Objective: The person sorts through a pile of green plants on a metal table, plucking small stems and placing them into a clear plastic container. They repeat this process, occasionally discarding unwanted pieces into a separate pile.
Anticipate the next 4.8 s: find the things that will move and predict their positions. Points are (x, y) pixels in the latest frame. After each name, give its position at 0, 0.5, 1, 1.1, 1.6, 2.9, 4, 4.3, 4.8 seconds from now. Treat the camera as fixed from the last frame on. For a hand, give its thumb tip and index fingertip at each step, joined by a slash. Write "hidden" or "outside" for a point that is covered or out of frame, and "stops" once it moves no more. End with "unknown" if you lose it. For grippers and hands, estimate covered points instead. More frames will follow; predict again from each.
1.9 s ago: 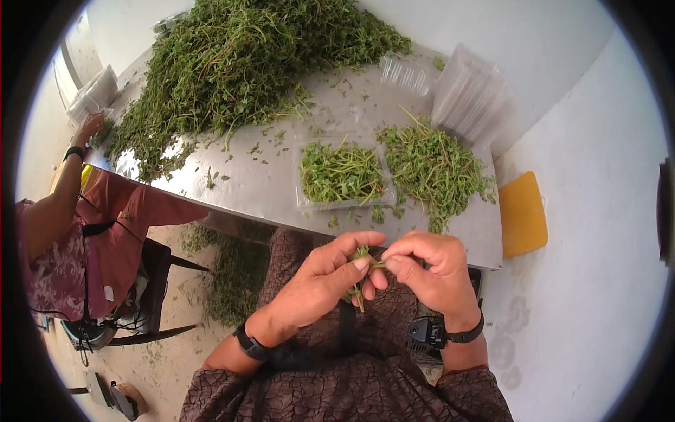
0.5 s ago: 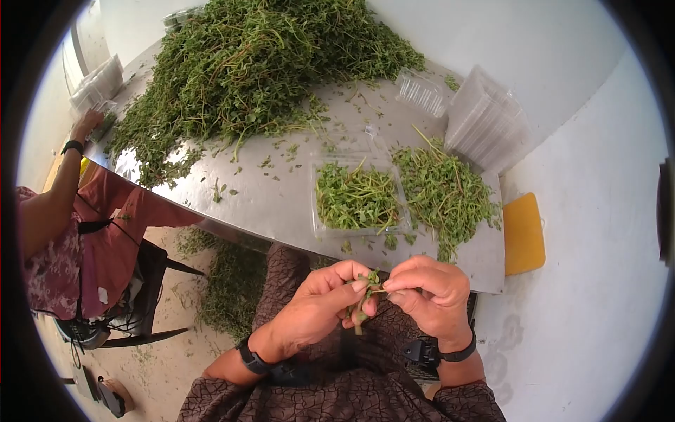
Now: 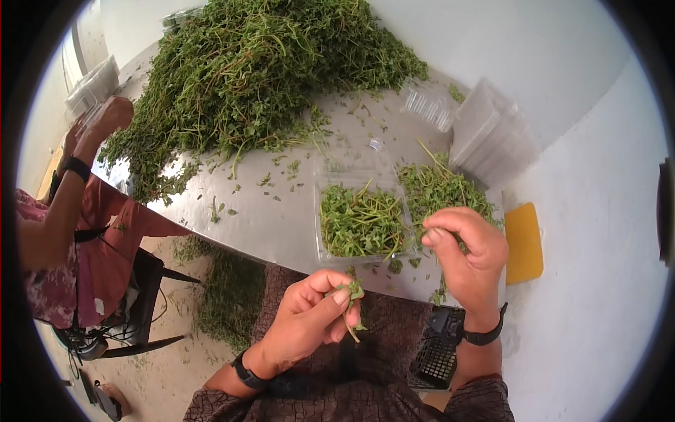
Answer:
small leafy green sprig: (353, 301) (341, 266) hidden hidden hidden hidden hidden hidden hidden
left hand: (341, 290)/(355, 290) (328, 270)/(342, 257) (349, 204)/(359, 192) (361, 201)/(371, 190) (381, 211)/(397, 188) (376, 274)/(381, 214) (361, 242)/(379, 225) (320, 249)/(343, 224) (336, 269)/(349, 242)
right hand: (432, 231)/(429, 223) (414, 243)/(412, 222) (413, 290)/(418, 281) (413, 294)/(418, 288) (424, 302)/(431, 297) (402, 263)/(407, 248) (381, 274)/(389, 247) stops

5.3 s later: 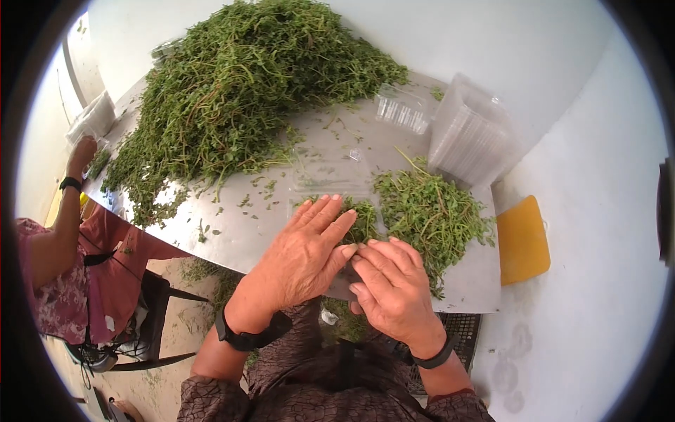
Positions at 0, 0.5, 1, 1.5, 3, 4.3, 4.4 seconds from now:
green sprig with a long pale stem: hidden hidden (473, 219) (490, 212) (366, 336) (301, 291) (305, 293)
left hand: (346, 248)/(348, 214) (341, 251)/(348, 219) (289, 266)/(293, 250) (276, 268)/(283, 257) (342, 341)/(356, 328) (293, 294)/(312, 294) (297, 297)/(315, 294)
right hand: (355, 286)/(357, 260) (441, 255)/(447, 238) (471, 224)/(476, 216) (496, 208)/(492, 207) (369, 341)/(363, 328) (321, 331)/(323, 311) (322, 337)/(323, 318)

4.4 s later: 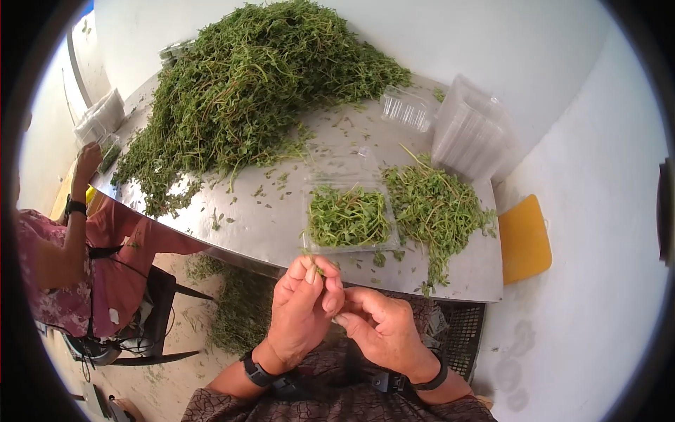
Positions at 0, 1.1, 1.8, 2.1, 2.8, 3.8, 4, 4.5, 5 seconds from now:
green sprig with a long pale stem: (320, 271) (340, 291) (321, 204) hidden hidden hidden hidden hidden hidden
left hand: (313, 273)/(330, 271) (336, 301)/(351, 310) (316, 226)/(329, 212) (314, 225)/(334, 191) (293, 243)/(295, 218) (301, 229)/(305, 203) (277, 222)/(284, 200) (308, 218)/(310, 204) (313, 214)/(313, 208)
right hand: (334, 317)/(335, 298) (351, 334)/(359, 338) (391, 206)/(389, 196) (403, 208)/(401, 196) (385, 252)/(388, 235) (396, 248)/(399, 232) (400, 240)/(400, 226) (376, 232)/(375, 219) (377, 238)/(377, 225)

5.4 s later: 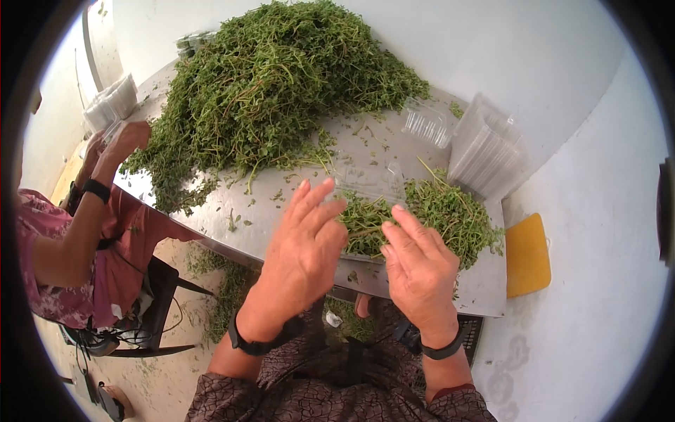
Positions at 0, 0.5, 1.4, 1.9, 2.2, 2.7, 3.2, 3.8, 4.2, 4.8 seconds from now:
thin bare brownish stem: (364, 230) (353, 293) hidden hidden hidden hidden hidden hidden hidden hidden
forked leafy green sprig: hidden hidden hidden hidden hidden hidden hidden (484, 235) (502, 229) (458, 282)
left hand: (337, 238)/(338, 235) (333, 300)/(336, 294) (351, 264)/(362, 259) (325, 253)/(342, 232) (316, 267)/(333, 257) (333, 297)/(345, 294) (339, 301)/(350, 297) (347, 301)/(358, 294) (391, 289)/(404, 277) (431, 274)/(439, 253)
right hand: (389, 248)/(391, 226) (373, 298)/(369, 287) (416, 251)/(414, 245) (461, 258)/(469, 247) (461, 275)/(468, 264) (456, 243)/(468, 245) (468, 245)/(471, 240) (480, 239)/(480, 231) (511, 229)/(503, 227) (473, 270)/(464, 268)

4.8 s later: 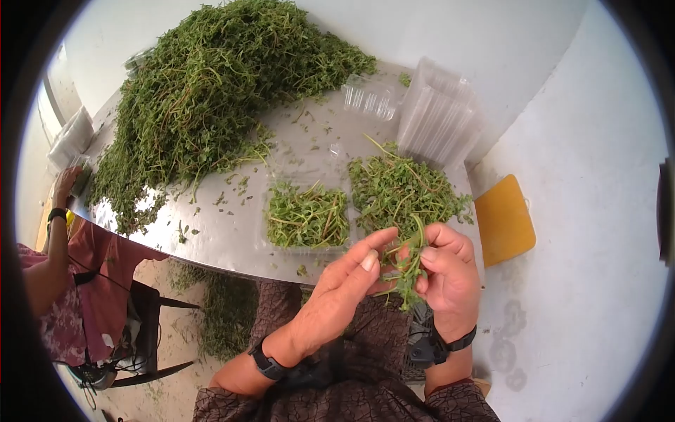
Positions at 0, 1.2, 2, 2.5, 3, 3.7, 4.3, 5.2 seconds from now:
forked leafy green sprig: (410, 264) (386, 279) (349, 270) (335, 275) (340, 272) (336, 285) (231, 256) (235, 242)
left hand: (374, 259)/(387, 233) (324, 282)/(336, 286) (338, 290)/(348, 289) (330, 292)/(338, 288) (332, 289)/(337, 288) (324, 284)/(345, 283) (221, 255)/(241, 259) (225, 244)/(243, 244)
right hand: (426, 249)/(415, 247) (392, 270)/(393, 270) (351, 283)/(352, 270) (342, 285)/(339, 276) (348, 282)/(349, 274) (339, 291)/(337, 280) (323, 275)/(311, 254) (290, 264)/(272, 233)

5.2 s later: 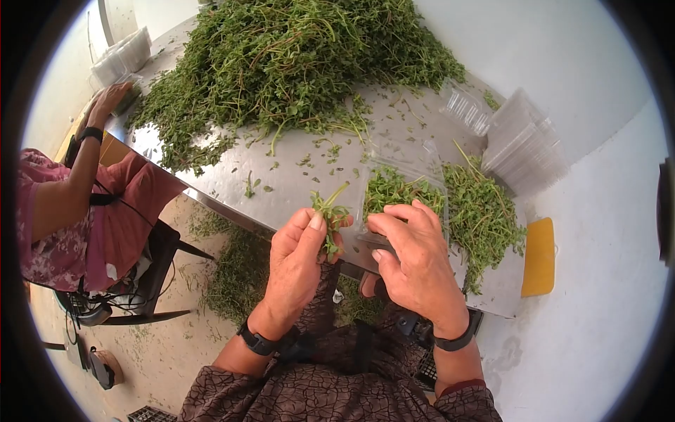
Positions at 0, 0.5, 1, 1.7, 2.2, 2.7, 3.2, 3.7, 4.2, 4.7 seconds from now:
forked leafy green sprig: (329, 215) (329, 214) (338, 224) (393, 260) (403, 219) (401, 217) hidden hidden hidden hidden
left hand: (316, 215)/(337, 220) (317, 212)/(334, 220) (330, 228)/(345, 232) (392, 265)/(396, 257) (385, 227)/(401, 206) (383, 245)/(388, 216) (378, 224)/(394, 215) (363, 220)/(376, 209) (380, 249)/(381, 228) (404, 256)/(412, 225)
right hand: (380, 254)/(377, 218) (395, 243)/(394, 210) (413, 259)/(414, 218) (405, 270)/(414, 247) (413, 228)/(419, 219) (415, 230)/(418, 222) (429, 239)/(433, 217) (415, 251)/(420, 233) (413, 251)/(418, 234) (444, 260)/(451, 240)

